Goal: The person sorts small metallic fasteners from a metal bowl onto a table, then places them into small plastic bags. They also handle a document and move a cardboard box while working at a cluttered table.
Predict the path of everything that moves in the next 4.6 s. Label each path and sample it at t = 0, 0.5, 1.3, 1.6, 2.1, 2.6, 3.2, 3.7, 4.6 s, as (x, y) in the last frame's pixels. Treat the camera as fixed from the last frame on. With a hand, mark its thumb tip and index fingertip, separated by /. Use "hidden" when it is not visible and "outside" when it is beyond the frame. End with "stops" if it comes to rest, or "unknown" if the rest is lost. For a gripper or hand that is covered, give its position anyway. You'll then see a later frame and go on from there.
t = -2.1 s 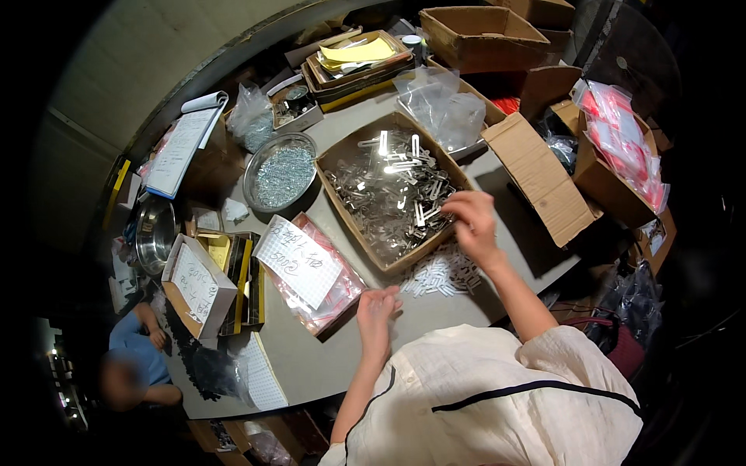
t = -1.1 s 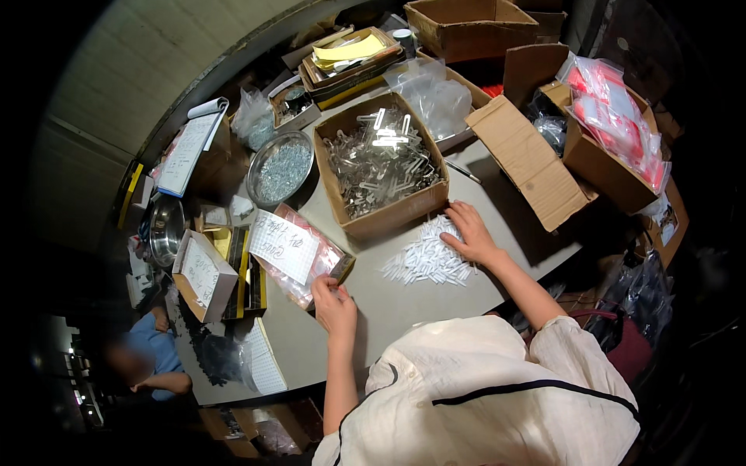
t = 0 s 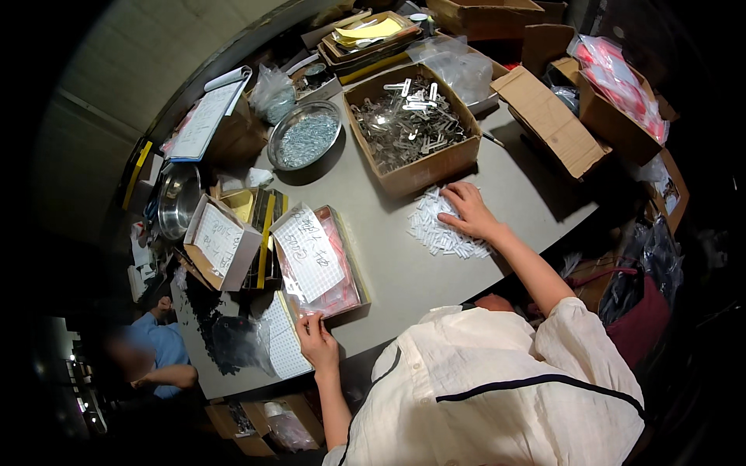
cardboard box of metal clips: (411, 128) (411, 128) (411, 128) (411, 128) (411, 128) (411, 128) (411, 128) (419, 126) (464, 171)
pile of small white plastic pieces: (445, 224) (445, 223) (408, 234) (415, 234) (405, 251) (398, 262) (389, 242) (383, 236) (383, 236)
left hand: (319, 325)/(318, 314) (320, 328)/(318, 317) (329, 286)/(321, 273) (389, 187)/(377, 177) (397, 182)/(385, 174) (399, 185)/(393, 176) (390, 162)/(371, 158) (412, 301)/(400, 289) (413, 267)/(404, 238)
right hand: (444, 218)/(447, 190) (465, 242)/(483, 205) (449, 188)/(465, 172) (435, 196)/(452, 180) (402, 231)/(408, 207) (390, 250)/(392, 219) (401, 270)/(410, 221) (434, 172)/(437, 152) (480, 249)/(470, 231)

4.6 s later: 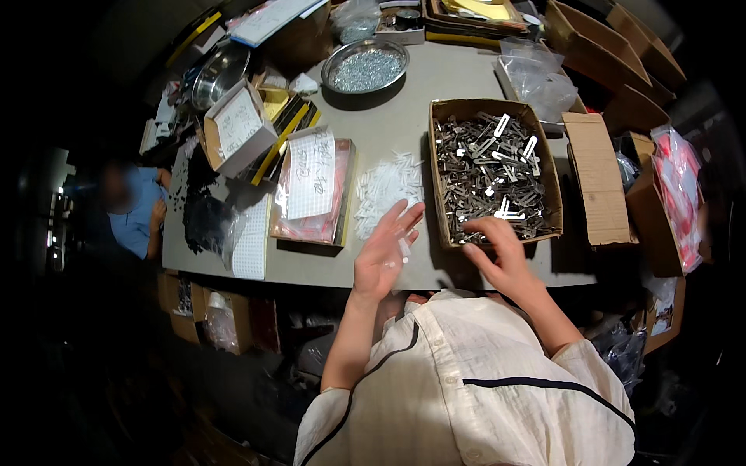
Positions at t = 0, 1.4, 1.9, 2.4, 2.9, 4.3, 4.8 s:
small clear zip bag: hidden (415, 235) (399, 233) (400, 240) (393, 237) (403, 210) (403, 199)
left hand: (397, 233)/(405, 203) (422, 238)/(419, 226) (413, 233)/(403, 224) (415, 240)/(407, 233) (408, 236)/(398, 231) (426, 220)/(433, 200) (388, 179)/(392, 180)
right hand: (468, 253)/(468, 231) (447, 240)/(429, 229) (490, 173)/(493, 164) (482, 171)/(481, 169) (454, 170)/(453, 161) (421, 211)/(413, 198) (420, 184)/(423, 173)

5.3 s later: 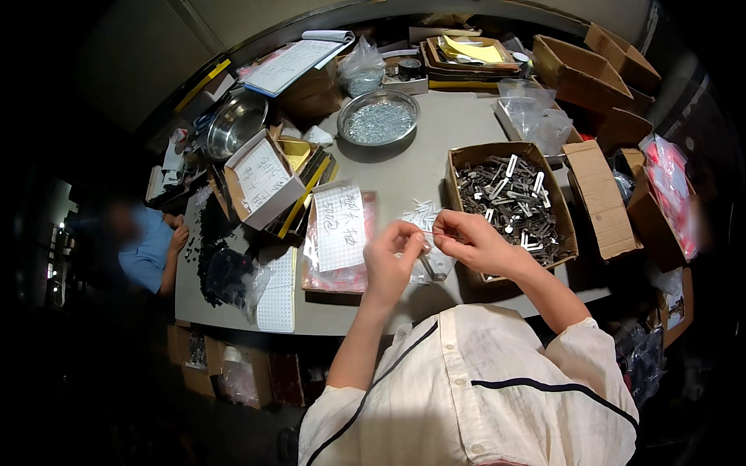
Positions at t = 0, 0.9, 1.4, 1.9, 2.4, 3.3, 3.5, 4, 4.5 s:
small clear zip bag: (431, 259) (427, 234) (440, 217) (425, 234) (431, 229) (428, 236) (422, 237) (347, 347) hidden
left hand: (418, 235)/(418, 235) (398, 233)/(399, 226) (443, 305)/(440, 260) (635, 426)/(672, 402) (626, 456)/(640, 423) (442, 427)/(442, 422) (388, 402)/(382, 397) (379, 388)/(373, 383) (482, 435)/(484, 433)
right hand: (438, 242)/(444, 239) (443, 251)/(436, 247) (451, 231)/(441, 229) (434, 249)/(426, 247) (439, 245)/(428, 244) (442, 252)/(431, 247) (442, 254)/(431, 239) (349, 360)/(355, 349) (339, 380)/(336, 372)

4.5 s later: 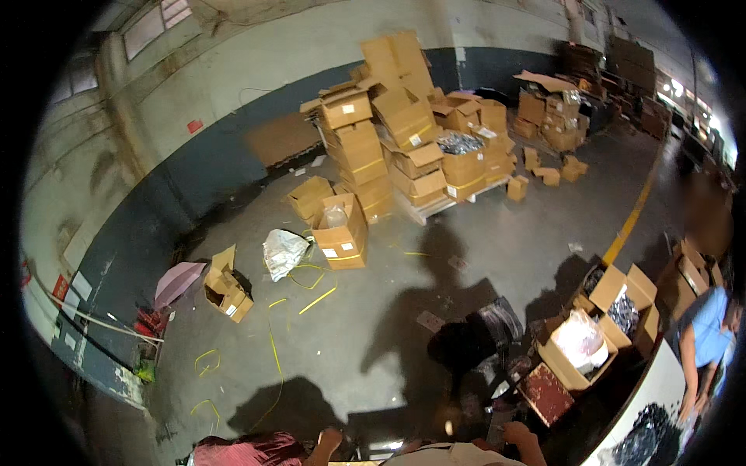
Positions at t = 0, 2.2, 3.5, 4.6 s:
small clear zip bag: hidden (452, 251) (431, 225) (329, 334)
empty cardboard carton with open flaps: (344, 103) (344, 103) (335, 44) (438, 262)
left hand: (336, 437)/(335, 436) (301, 109)/(303, 109) (335, 49)/(335, 48) (445, 209)/(443, 209)
right hand: (496, 434)/(503, 434) (443, 231)/(445, 230) (407, 206)/(406, 208) (332, 321)/(332, 322)

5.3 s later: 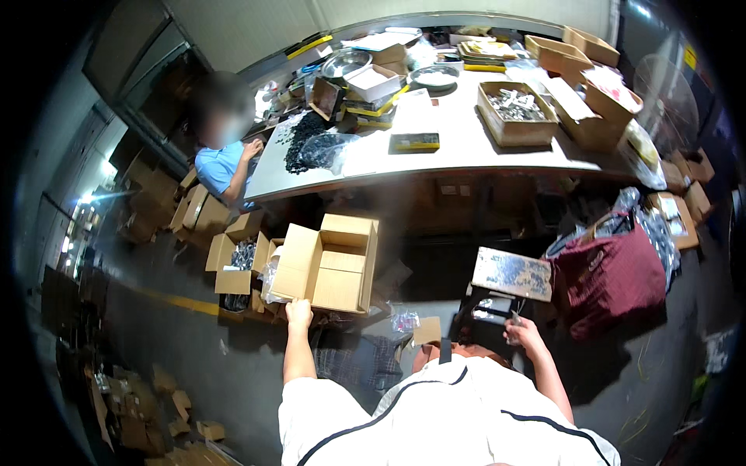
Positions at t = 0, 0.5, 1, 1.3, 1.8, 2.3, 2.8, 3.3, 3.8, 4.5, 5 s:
small clear zip bag: (513, 327) (380, 253) (317, 241) (317, 241) (317, 241) (317, 241) (317, 241) (317, 241) hidden hidden hidden
empty cardboard carton with open flaps: (332, 264) (328, 253) (322, 259) (318, 258) (318, 258) (318, 258) (318, 258) (318, 258) (368, 265) (328, 243) (354, 248)
white printed paper booklet: hidden (361, 155) (361, 155) (362, 152) (376, 158) (372, 158) (384, 166) (384, 167) (383, 166) (391, 174) (393, 279)
left hand: (305, 307)/(306, 306) (306, 300)/(305, 296) (300, 311)/(295, 302) (305, 311)/(297, 298) (311, 323)/(290, 316) (383, 308)/(371, 309) (384, 275)/(391, 278) (364, 280)/(359, 270) (395, 276)/(395, 265) (355, 249)/(346, 244) (386, 293)/(386, 289)
right hand: (508, 329)/(507, 327) (371, 245)/(362, 242) (368, 224)/(355, 214) (372, 167)/(372, 153) (369, 178)/(379, 153) (382, 183)/(384, 164) (415, 183)/(415, 192) (415, 172)/(412, 183) (408, 172)/(405, 181) (414, 175)/(410, 173) (400, 279)/(394, 269)

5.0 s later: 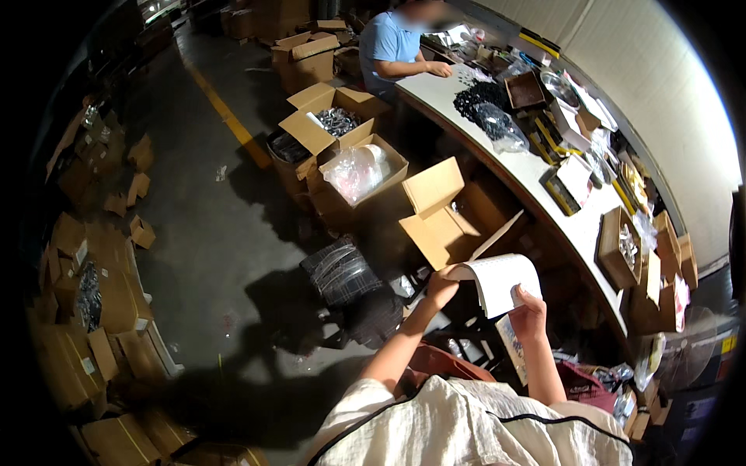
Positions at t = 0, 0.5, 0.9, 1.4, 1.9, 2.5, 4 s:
white printed paper booklet: (501, 281) (304, 301) (237, 248) (169, 161) (173, 108) (239, 39) (352, 66)
left hand: (459, 278)/(458, 275) (244, 319)/(267, 289) (202, 265)/(214, 248) (167, 167)/(175, 164) (166, 108)/(182, 109) (225, 47)/(235, 48) (412, 77)/(419, 80)
right hand: (522, 290)/(516, 277) (359, 316)/(356, 311) (286, 251)/(279, 248) (193, 165)/(187, 169) (178, 110)/(180, 119) (248, 43)/(250, 45) (345, 65)/(346, 71)

